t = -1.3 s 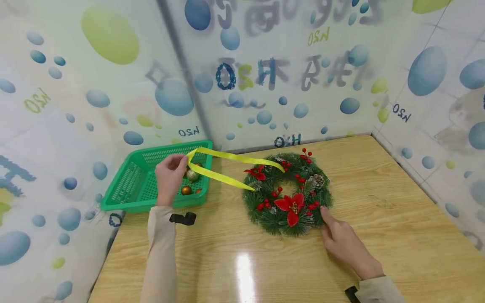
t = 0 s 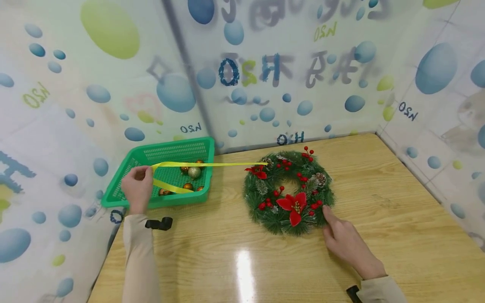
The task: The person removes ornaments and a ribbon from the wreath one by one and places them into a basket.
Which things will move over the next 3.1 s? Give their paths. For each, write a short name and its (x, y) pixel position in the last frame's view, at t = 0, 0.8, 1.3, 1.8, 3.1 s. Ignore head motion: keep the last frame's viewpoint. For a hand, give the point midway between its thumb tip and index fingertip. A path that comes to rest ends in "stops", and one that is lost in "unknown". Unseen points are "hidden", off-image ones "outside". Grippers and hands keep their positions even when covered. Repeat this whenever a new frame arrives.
yellow ribbon: (174, 164) (153, 177) (150, 181) (162, 185) hidden
left hand: (145, 167) (116, 179) (106, 183) (143, 175) unknown

